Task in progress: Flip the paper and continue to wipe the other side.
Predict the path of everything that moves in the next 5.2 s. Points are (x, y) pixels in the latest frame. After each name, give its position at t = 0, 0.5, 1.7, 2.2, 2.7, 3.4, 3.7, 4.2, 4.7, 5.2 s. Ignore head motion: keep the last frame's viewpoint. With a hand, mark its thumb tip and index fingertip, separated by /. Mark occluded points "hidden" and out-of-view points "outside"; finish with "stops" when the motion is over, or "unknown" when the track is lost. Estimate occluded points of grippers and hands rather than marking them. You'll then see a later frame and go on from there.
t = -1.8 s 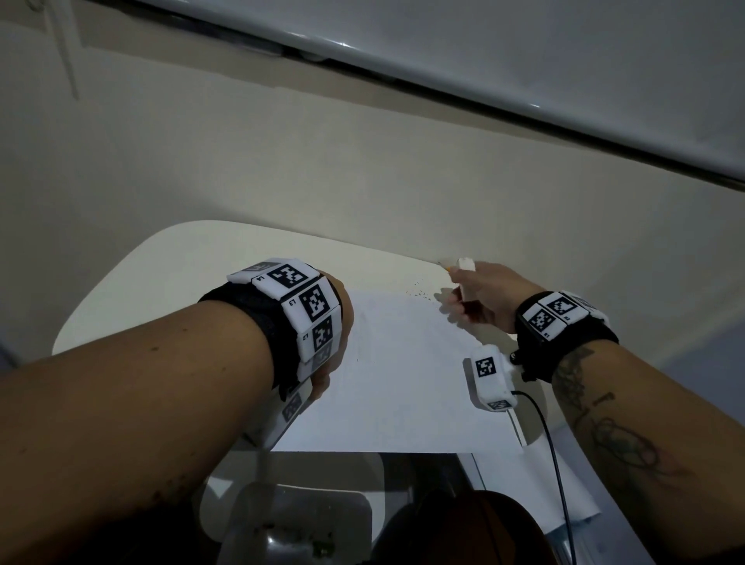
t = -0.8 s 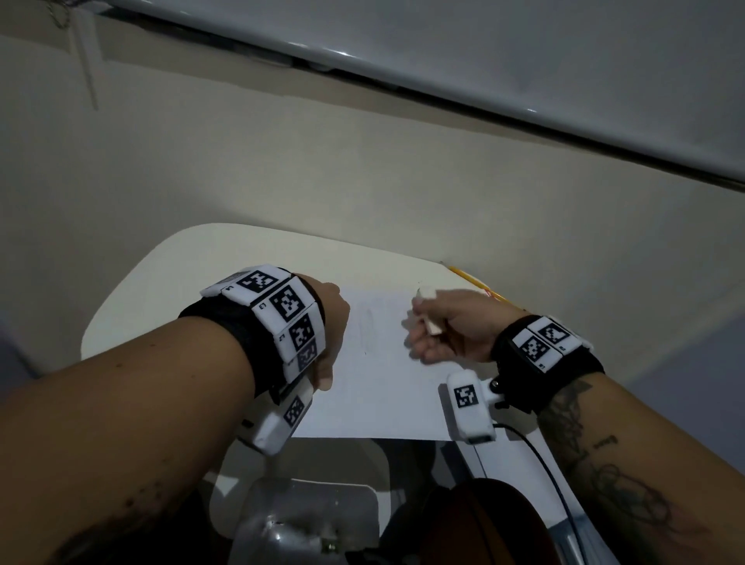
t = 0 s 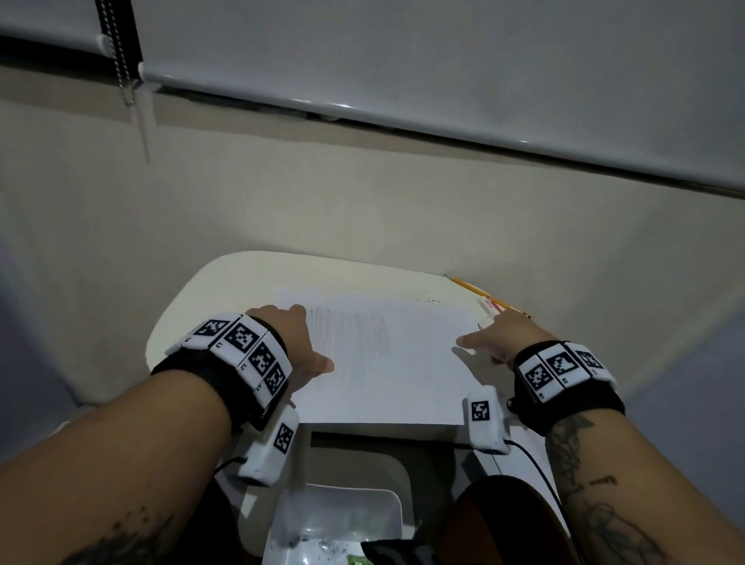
white paper sheet with pencil marks: (382, 353) (395, 342) (418, 246) (429, 228) (413, 351) (404, 358) (407, 349) stops
white eraser: (487, 324) (512, 313) (543, 282) (573, 275) (543, 310) (425, 338) (379, 352) (349, 359) (346, 360) (323, 380)
left hand: (332, 362)/(290, 334) (333, 352)/(285, 288) (320, 249)/(318, 264) (313, 226)/(312, 248) (312, 301)/(315, 241) (310, 335)/(314, 311) (313, 383)/(305, 347) (301, 404)/(309, 329) (300, 407)/(308, 327) (299, 408)/(306, 333)
right hand: (460, 341)/(487, 349) (491, 332)/(507, 332) (519, 277)/(521, 284) (542, 266)/(543, 275) (518, 327)/(530, 331) (409, 340)/(411, 327) (362, 355)/(361, 333) (341, 356)/(341, 350) (334, 358)/(335, 354) (311, 383)/(316, 378)

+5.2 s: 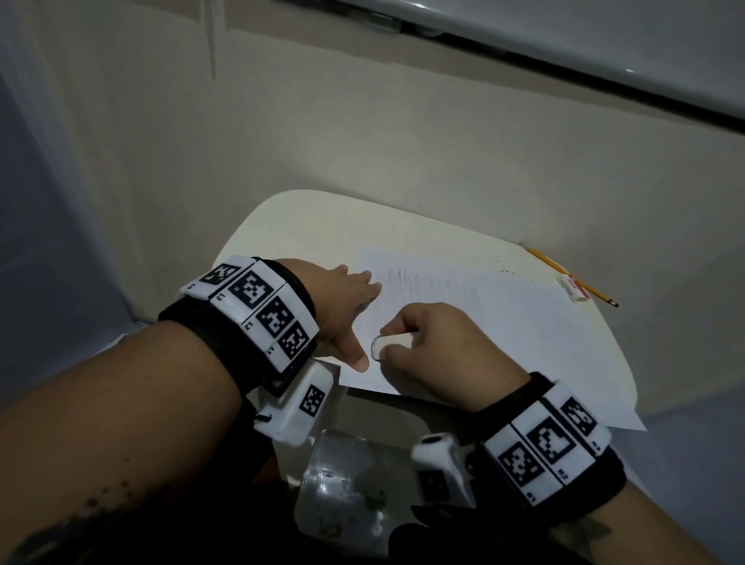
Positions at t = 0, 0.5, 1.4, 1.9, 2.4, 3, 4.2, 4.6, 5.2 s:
white eraser: (391, 344) (429, 322) (406, 341) (430, 333) (444, 326) (430, 342) (455, 335) (457, 339) (437, 348)
left hand: (362, 369)/(370, 289) (364, 364)/(376, 281) (361, 367)/(368, 294) (360, 364)/(366, 294) (359, 372)/(356, 308) (359, 365)/(370, 292) (359, 363)/(376, 287) (358, 364)/(371, 289) (357, 366)/(371, 291)
right hand: (379, 345)/(384, 341) (421, 317)/(427, 318) (395, 344)/(405, 339) (421, 333)/(429, 330) (430, 324)/(438, 318) (419, 342)/(430, 339) (445, 331)/(454, 328) (445, 335)/(457, 331) (424, 350)/(439, 346)

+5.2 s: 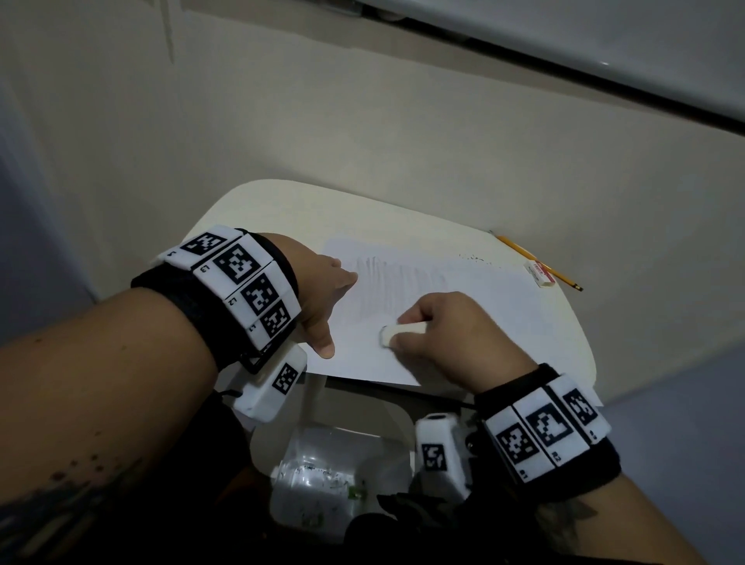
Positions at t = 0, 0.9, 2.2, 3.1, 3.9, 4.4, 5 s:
white eraser: (400, 333) (422, 311) (421, 329) (445, 315) (458, 323) (436, 332) (466, 332)
left hand: (322, 354)/(339, 280) (323, 354)/(347, 271) (320, 351)/(343, 274) (326, 351)/(360, 278) (350, 359)/(351, 302) (350, 358)/(352, 306) (351, 356)/(360, 294)
right hand: (387, 335)/(402, 331) (410, 306)/(423, 298) (411, 329)/(421, 321) (435, 312)/(446, 305) (447, 321)/(459, 317) (423, 334)/(435, 326) (452, 332)/(468, 330)

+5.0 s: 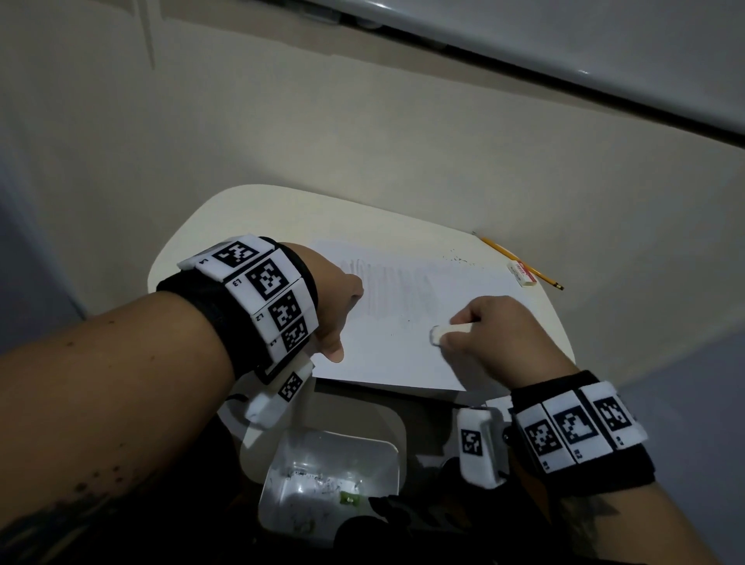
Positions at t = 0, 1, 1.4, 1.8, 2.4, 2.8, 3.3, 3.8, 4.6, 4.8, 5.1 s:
white eraser: (448, 332) (422, 339) (417, 335) (408, 333) (416, 315) (398, 315) (390, 323) (415, 307) (387, 317) (377, 323) (352, 325)
left hand: (335, 358)/(345, 297) (333, 360)/(339, 301) (332, 360)/(340, 301) (334, 362)/(342, 299) (333, 360)/(346, 293) (337, 358)/(328, 308) (338, 361)/(333, 300) (337, 359)/(334, 301) (335, 359)/(331, 298) (323, 349)/(340, 281) (319, 357)/(327, 291)
right hand: (435, 332)/(450, 330) (408, 345)/(423, 340) (405, 342)/(418, 334) (394, 337)/(410, 330) (401, 316)/(416, 307) (383, 318)/(399, 309) (376, 326)/(392, 317) (399, 305)/(414, 298) (371, 318)/(389, 309) (362, 324)/(383, 320) (335, 329)/(359, 324)

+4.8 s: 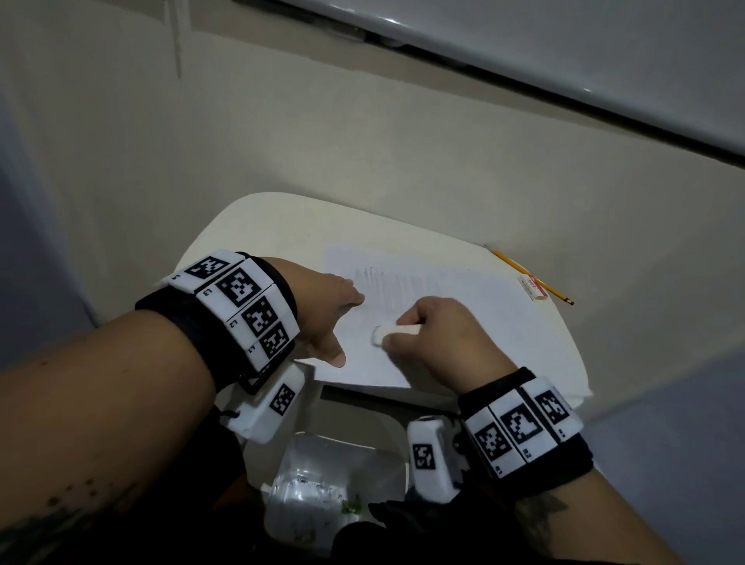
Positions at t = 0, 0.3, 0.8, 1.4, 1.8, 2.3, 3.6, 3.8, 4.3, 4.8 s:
white eraser: (395, 333) (371, 335) (388, 318) (352, 331) (356, 326) (381, 313) (352, 314) (373, 319) (394, 315) (398, 312)
left hand: (340, 358)/(356, 290) (336, 365)/(342, 300) (334, 371)/(336, 297) (333, 366)/(342, 284) (332, 367)/(341, 289) (333, 367)/(341, 289) (334, 371)/(347, 274) stops
right hand: (380, 335)/(401, 331) (354, 339)/(378, 334) (377, 319)/(396, 311) (341, 332)/(360, 323) (349, 327)/(368, 317) (372, 315)/(390, 306) (343, 312)/(361, 303) (362, 321)/(382, 311) (386, 319)/(403, 307) (388, 310)/(404, 303)

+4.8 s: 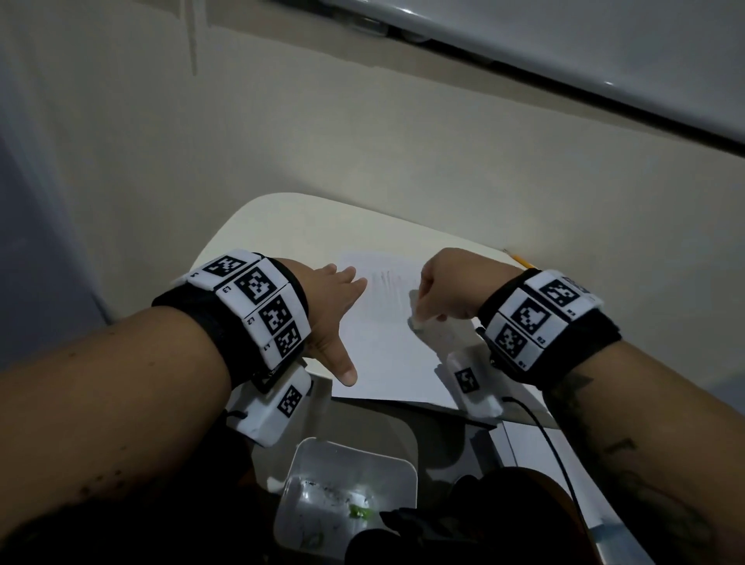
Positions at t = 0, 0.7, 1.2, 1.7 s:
white eraser: (418, 322) (423, 303) (382, 324) (371, 333)
left hand: (350, 382)/(360, 278) (359, 358)/(357, 284) (359, 370)/(357, 283) (358, 369)/(360, 279)
right hand: (407, 320)/(424, 312) (421, 304)/(427, 309) (377, 328)/(399, 331) (365, 336)/(389, 335)

